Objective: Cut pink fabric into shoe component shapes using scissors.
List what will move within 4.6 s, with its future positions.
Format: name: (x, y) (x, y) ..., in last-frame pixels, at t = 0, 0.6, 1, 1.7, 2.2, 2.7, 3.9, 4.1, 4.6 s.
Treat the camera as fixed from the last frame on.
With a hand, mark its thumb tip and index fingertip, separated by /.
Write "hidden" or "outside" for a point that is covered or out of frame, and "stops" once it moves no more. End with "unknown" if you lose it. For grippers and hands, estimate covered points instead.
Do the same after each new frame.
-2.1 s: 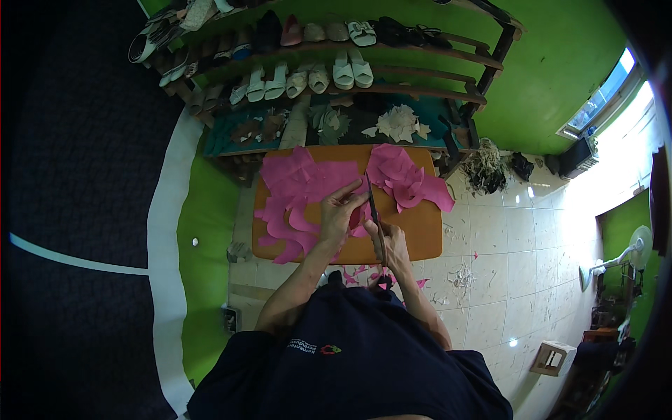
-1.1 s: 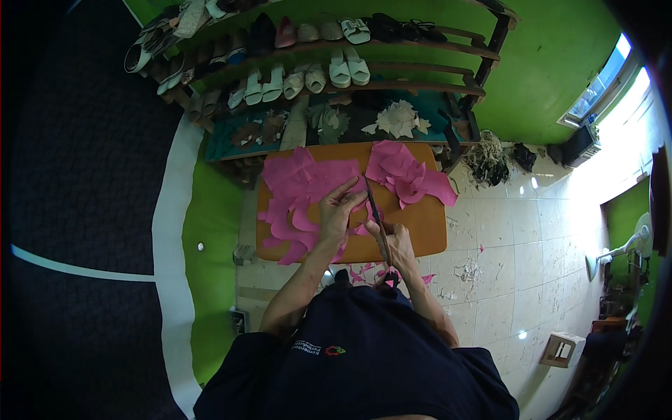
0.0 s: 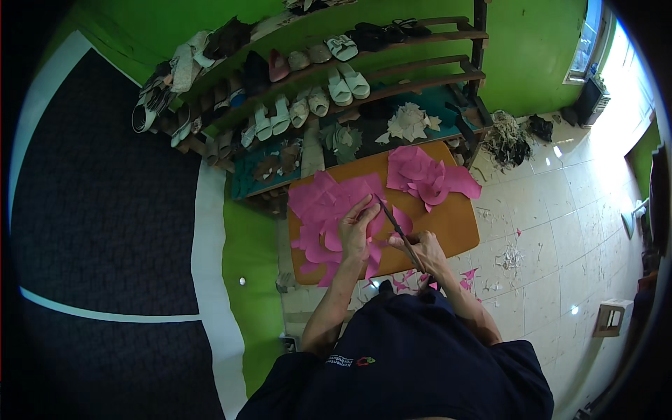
large metal scissors: (399, 230) (402, 228) (404, 231) (422, 252) (459, 252) (458, 252) (463, 247) (465, 239) (440, 233)
small pink fabric cutout: (370, 208) (375, 210) (379, 214) (385, 232) (417, 185) hidden hidden hidden hidden
crescent-shaped pink fabric piece: (397, 220) (397, 221) (399, 222) (398, 228) (399, 228) (403, 223) (446, 259) (443, 250) (422, 245)
left hand: (379, 210)/(370, 195) (388, 216)/(379, 199) (390, 223)/(382, 202) (392, 239)/(396, 216) (414, 195)/(422, 175) (401, 238)/(399, 233) (393, 232)/(380, 219) (422, 272)/(422, 260) (419, 248)/(420, 248)
right hand: (391, 241)/(408, 253) (392, 236)/(408, 251) (393, 236)/(409, 252) (413, 255)/(429, 275) (454, 256)/(454, 277) (452, 258)/(455, 276) (454, 264)/(466, 269) (455, 255)/(464, 257) (435, 249)/(447, 247)

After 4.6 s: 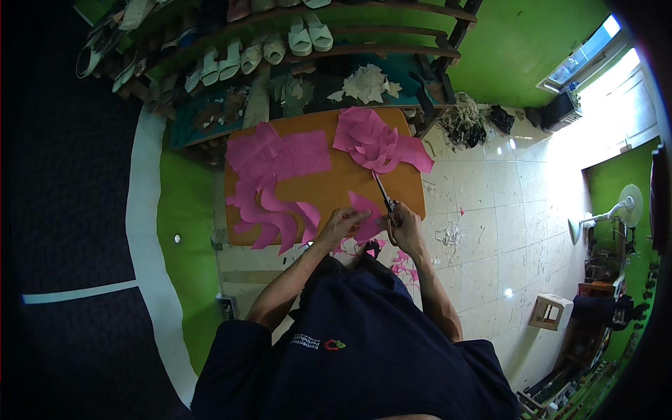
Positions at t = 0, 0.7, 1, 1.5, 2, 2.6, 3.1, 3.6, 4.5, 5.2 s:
large metal scissors: (388, 204) (388, 200) (387, 188) (371, 181) (346, 207) (346, 196) stops
crescent-shaped pink fabric piece: (369, 215) (364, 211) (363, 211) (315, 169) (293, 146) (296, 147) (295, 143) (300, 149) (310, 157) (317, 169)
left hand: (364, 216)/(364, 216) (363, 228)/(359, 205) (348, 233)/(353, 218) (327, 181)/(321, 165) (315, 158)/(303, 137) (323, 165)/(310, 139) (322, 158)/(310, 136) (330, 168)/(319, 145) (333, 171)/(322, 150) (330, 172)/(321, 154)
right hand: (382, 220)/(395, 219) (380, 214)/(400, 215) (379, 206)/(394, 205) (360, 201)/(371, 200) (337, 217)/(346, 220) (333, 212)/(356, 219) (332, 210)/(356, 220) (332, 203)/(355, 216) (335, 199)/(351, 212) (333, 200)/(350, 215)

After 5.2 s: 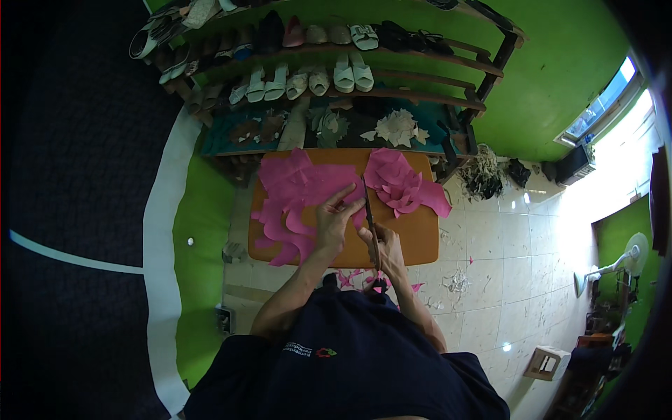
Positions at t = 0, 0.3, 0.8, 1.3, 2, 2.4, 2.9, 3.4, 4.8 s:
crescent-shaped pink fabric piece: (352, 197) (350, 198) (349, 201) (351, 204) (350, 201) (348, 200) (342, 197) stops
left hand: (360, 204)/(353, 186) (359, 204)/(352, 186) (358, 205)/(352, 189) (360, 211)/(356, 193) (358, 211)/(354, 193) (357, 211)/(351, 191) (355, 209)/(348, 186) (349, 205)/(342, 186) (349, 202)/(340, 181)

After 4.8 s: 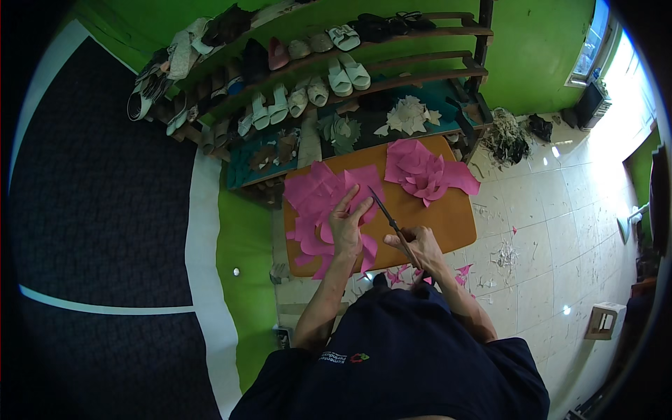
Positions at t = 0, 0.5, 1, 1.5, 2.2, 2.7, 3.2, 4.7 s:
large metal scissors: (394, 225) (395, 220) (399, 224) (400, 220) (400, 226) (408, 226) (393, 225) (391, 214)
crescent-shaped pink fabric piece: (359, 203) (367, 205) (365, 206) (372, 209) (369, 222) (349, 205) (349, 188) (352, 177)
left hand: (370, 204)/(358, 186) (380, 211)/(367, 189) (378, 212)/(364, 186) (385, 220)/(375, 192) (376, 224)/(370, 200) (344, 211)/(336, 208) (359, 194)/(351, 179) (370, 190)/(357, 168)
right hand: (384, 239)/(405, 250) (386, 232)/(407, 245) (389, 237)/(408, 246) (390, 230)/(412, 243) (392, 236)/(410, 249) (398, 235)/(419, 249) (385, 241)/(398, 248) (382, 226)/(402, 238)

